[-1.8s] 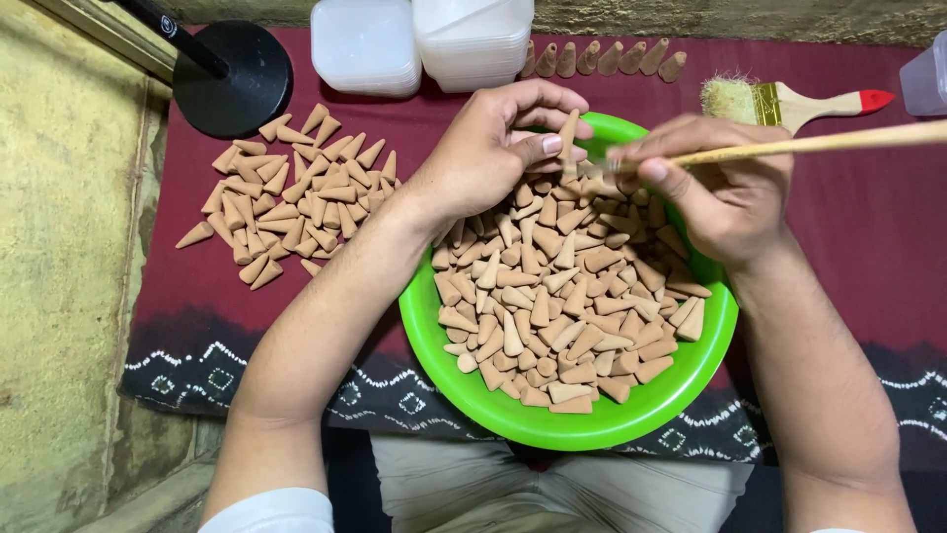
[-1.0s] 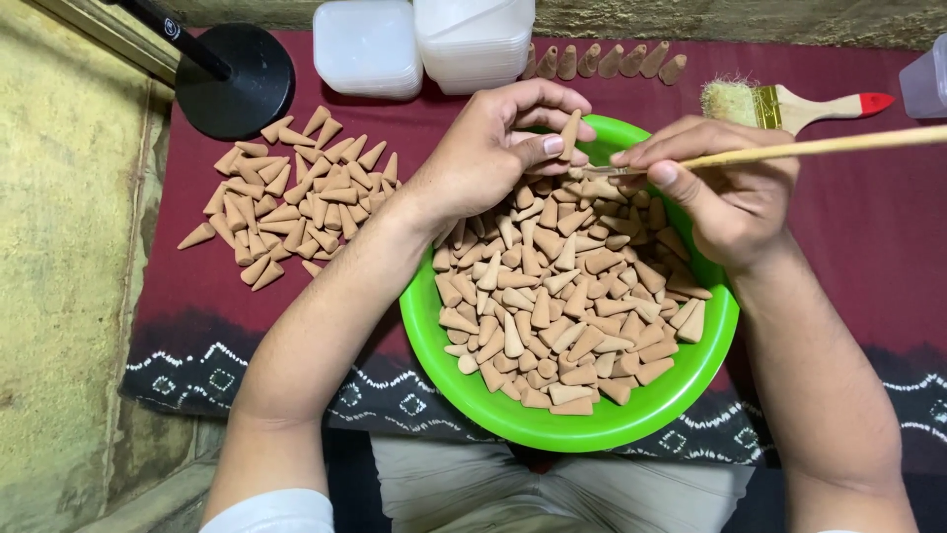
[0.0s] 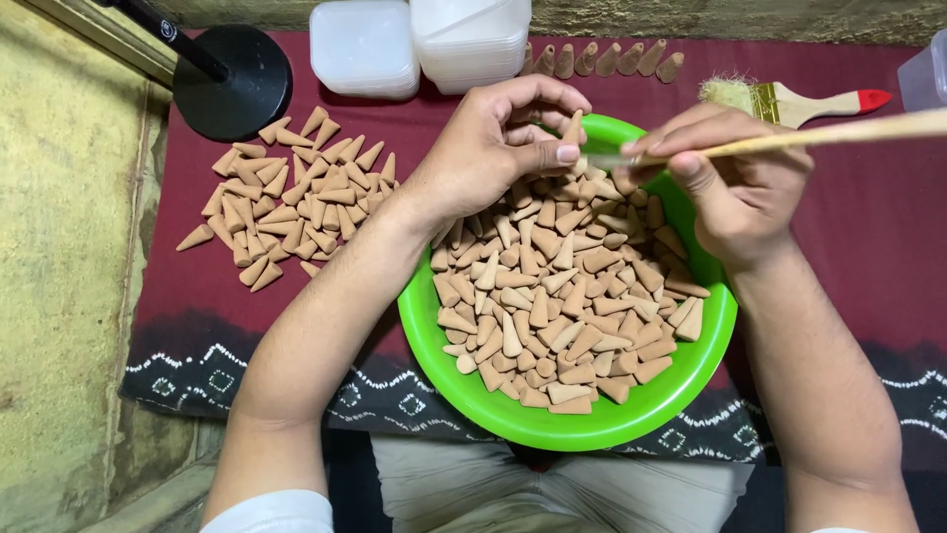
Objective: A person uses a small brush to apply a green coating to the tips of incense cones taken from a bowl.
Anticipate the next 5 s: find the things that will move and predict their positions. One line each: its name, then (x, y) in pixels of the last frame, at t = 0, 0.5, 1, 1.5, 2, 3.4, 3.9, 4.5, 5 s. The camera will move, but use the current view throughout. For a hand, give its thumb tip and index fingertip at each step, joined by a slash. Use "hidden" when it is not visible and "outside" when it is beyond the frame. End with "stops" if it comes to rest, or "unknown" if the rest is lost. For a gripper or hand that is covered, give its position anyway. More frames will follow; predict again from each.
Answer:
thin long-handled paintbrush: (769, 142) (767, 154) (768, 161) (768, 150) (765, 148) (763, 159) (764, 145) (760, 166) (758, 133)
left hand: (580, 155)/(587, 112) (585, 163)/(586, 117) (583, 158)/(587, 112) (582, 158)/(589, 110) (583, 153)/(590, 110) (570, 148)/(589, 104) (564, 138)/(583, 103) (558, 140)/(584, 101) (559, 130)/(581, 97)
right hand: (675, 153)/(657, 154) (694, 148)/(676, 154) (681, 139)/(662, 135) (669, 147)/(660, 149) (671, 149)/(658, 145) (663, 137)/(653, 129) (658, 155)/(651, 158) (655, 163)/(640, 165) (643, 162)/(640, 164)

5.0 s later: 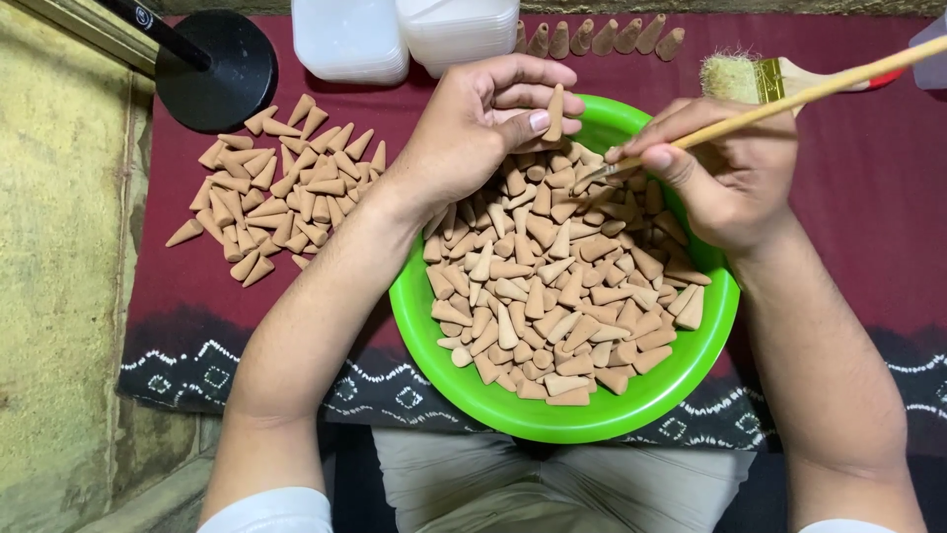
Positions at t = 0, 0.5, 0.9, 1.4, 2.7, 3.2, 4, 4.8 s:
thin long-handled paintbrush: (761, 113) (759, 122) (758, 130) (758, 144) (758, 172) (757, 181) (759, 198) (755, 141)
tan incense cone: (555, 114) (553, 114) (569, 126) (553, 113) (550, 134) (549, 135) (552, 124) (555, 114)
left hand: (552, 115)/(575, 79) (561, 124)/(572, 84) (561, 119)/(576, 94) (552, 105)/(573, 91) (547, 121)/(585, 115) (547, 124)/(581, 110) (551, 122)/(577, 96) (562, 132)/(570, 94)
right hand: (639, 147)/(637, 148) (652, 130)/(646, 136) (658, 127)/(649, 133) (638, 125)/(632, 119) (630, 120)/(659, 143) (615, 129)/(635, 148) (612, 154)/(617, 163) (649, 134)/(639, 139)

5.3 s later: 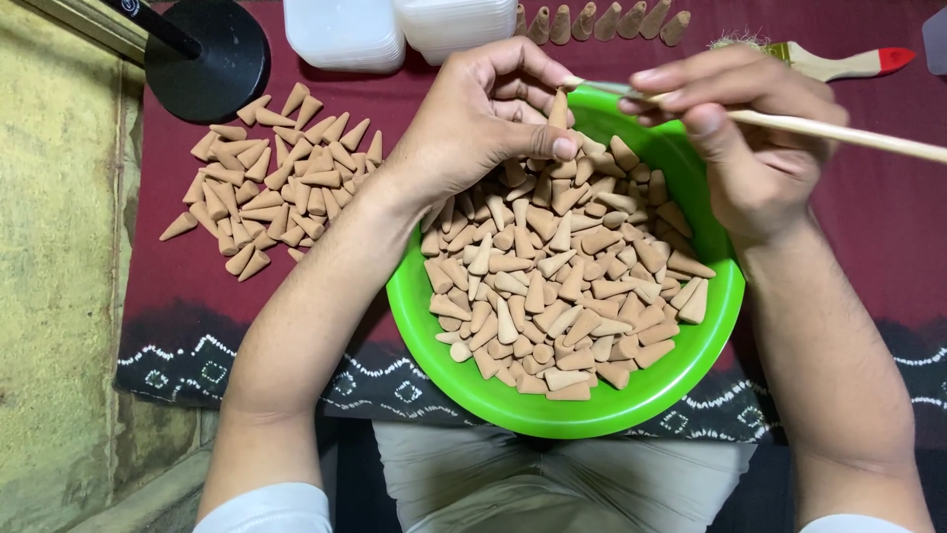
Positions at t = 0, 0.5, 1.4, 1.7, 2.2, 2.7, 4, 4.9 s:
thin long-handled paintbrush: (764, 120) (765, 122) (769, 113) (768, 119) (763, 125) (762, 122) (773, 126) (769, 140)
left hand: (581, 152)/(571, 90) (585, 163)/(572, 99) (581, 156)/(587, 81) (578, 165)/(587, 97) (581, 166)/(579, 97) (576, 157)/(580, 99) (591, 173)/(581, 102) (586, 168)/(584, 100)
right hand: (691, 110)/(669, 99) (697, 114)/(679, 112) (680, 101)/(661, 107) (680, 122)/(666, 132) (677, 121)/(661, 133) (682, 113)/(664, 124) (694, 113)/(674, 114) (671, 142)/(655, 152)

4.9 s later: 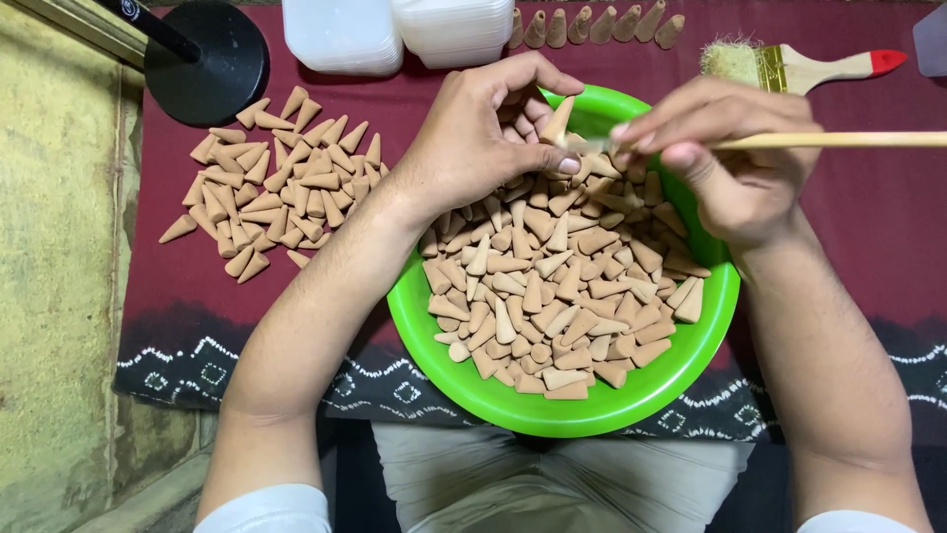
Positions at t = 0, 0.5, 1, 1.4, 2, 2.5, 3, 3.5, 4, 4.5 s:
thin long-handled paintbrush: (761, 141) (764, 102) (768, 124) (763, 106) (764, 126) (762, 131) (762, 151) (762, 151) (764, 135) (765, 123)
tan incense cone: (558, 121) (559, 117) (565, 100) (569, 104) (558, 97) stops
left hand: (582, 168)/(580, 101) (586, 164)/(585, 93) (569, 104)/(593, 79) (564, 106)/(571, 78) (556, 90)/(582, 53) (568, 99)/(583, 62) (573, 112)/(558, 96) (574, 115)/(559, 99) (575, 115)/(566, 100) (548, 100)/(588, 61)
right hand: (665, 142)/(650, 152) (711, 87)/(688, 94) (681, 99)/(666, 103) (704, 102)/(682, 101) (693, 121)/(679, 118) (728, 119)/(698, 113) (722, 140)/(694, 142) (728, 139)/(699, 141) (722, 130)/(695, 125) (711, 118)/(694, 115)

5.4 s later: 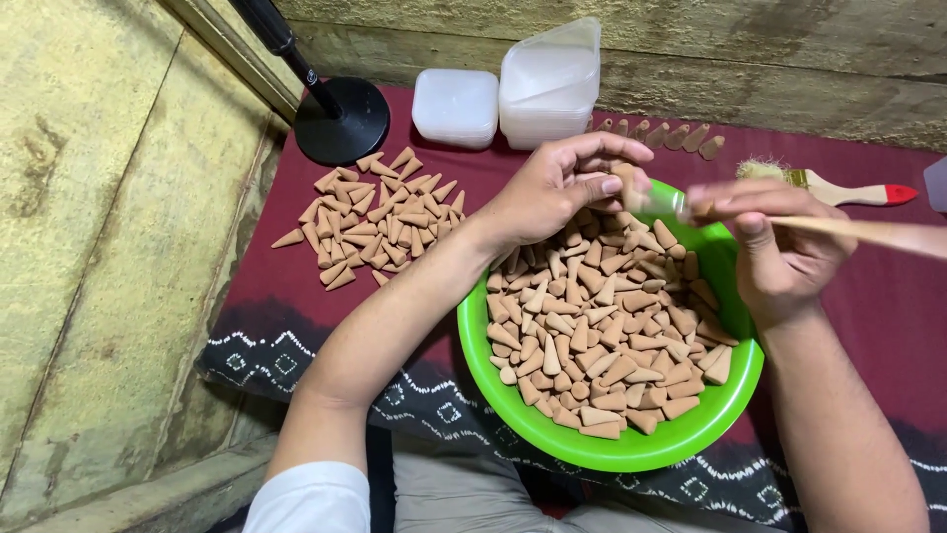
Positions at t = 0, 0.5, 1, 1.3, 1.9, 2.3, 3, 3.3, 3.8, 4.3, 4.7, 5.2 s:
thin long-handled paintbrush: (796, 222) (812, 209) (873, 226) (907, 226) (918, 250) (861, 272) (811, 275) (806, 267) (792, 254) (786, 256) (781, 271) (809, 286)
tan incense cone: (626, 181) (634, 186) (633, 195) (629, 203) (626, 199) (622, 202) (623, 212) (624, 215) (621, 223) (627, 221) stops
left hand: (623, 181)/(650, 156) (636, 199)/(642, 178) (634, 206)/(642, 196) (631, 205)/(644, 191) (628, 201)/(636, 194) (628, 198)/(638, 195) (628, 215)/(638, 212) (630, 218)/(638, 214) (630, 226)/(633, 227) (636, 228)/(636, 219) (638, 227)/(647, 205) (631, 236)/(635, 201)
right hand: (743, 213)/(720, 215) (773, 198)/(745, 204) (736, 195)/(710, 194) (735, 197)/(713, 202) (717, 205)/(699, 207) (728, 219)/(707, 220) (717, 237)/(700, 234) (714, 235)/(699, 234) (717, 231)/(702, 232) (687, 225)/(689, 222) (664, 230)/(668, 218) (662, 227)/(663, 218)

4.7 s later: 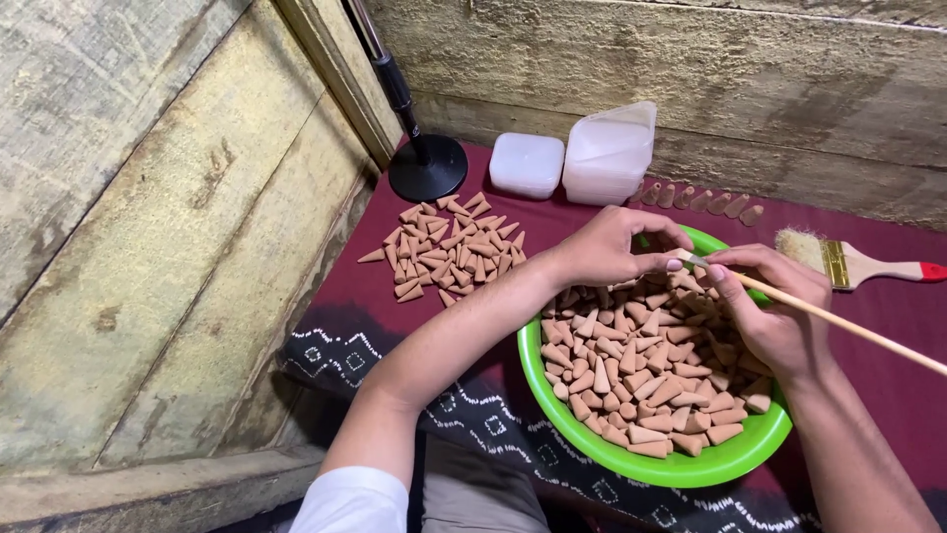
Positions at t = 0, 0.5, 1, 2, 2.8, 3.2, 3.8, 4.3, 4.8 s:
thin long-handled paintbrush: (812, 309) (839, 325) (860, 348) (867, 345) (867, 314) (864, 321) (930, 288) (895, 326) (738, 317)
tan incense cone: (678, 258) (673, 254) (677, 260) (678, 244) (679, 248) (673, 221) (676, 217) (680, 225) (599, 180)
left hand: (684, 265)/(692, 248) (677, 272)/(681, 244) (678, 267)/(709, 235) (686, 257)/(693, 224) (686, 261)/(702, 230) (676, 223)/(703, 217) (674, 214)/(677, 212) (671, 218)/(679, 210) (585, 184)/(587, 175)
right hand: (707, 269)/(711, 259) (705, 267)/(706, 259) (699, 265)/(697, 257) (705, 276)/(702, 280) (710, 285)/(709, 316) (713, 272)/(707, 305) (788, 247)/(763, 267) (851, 241)/(848, 233) (788, 251)/(778, 238)

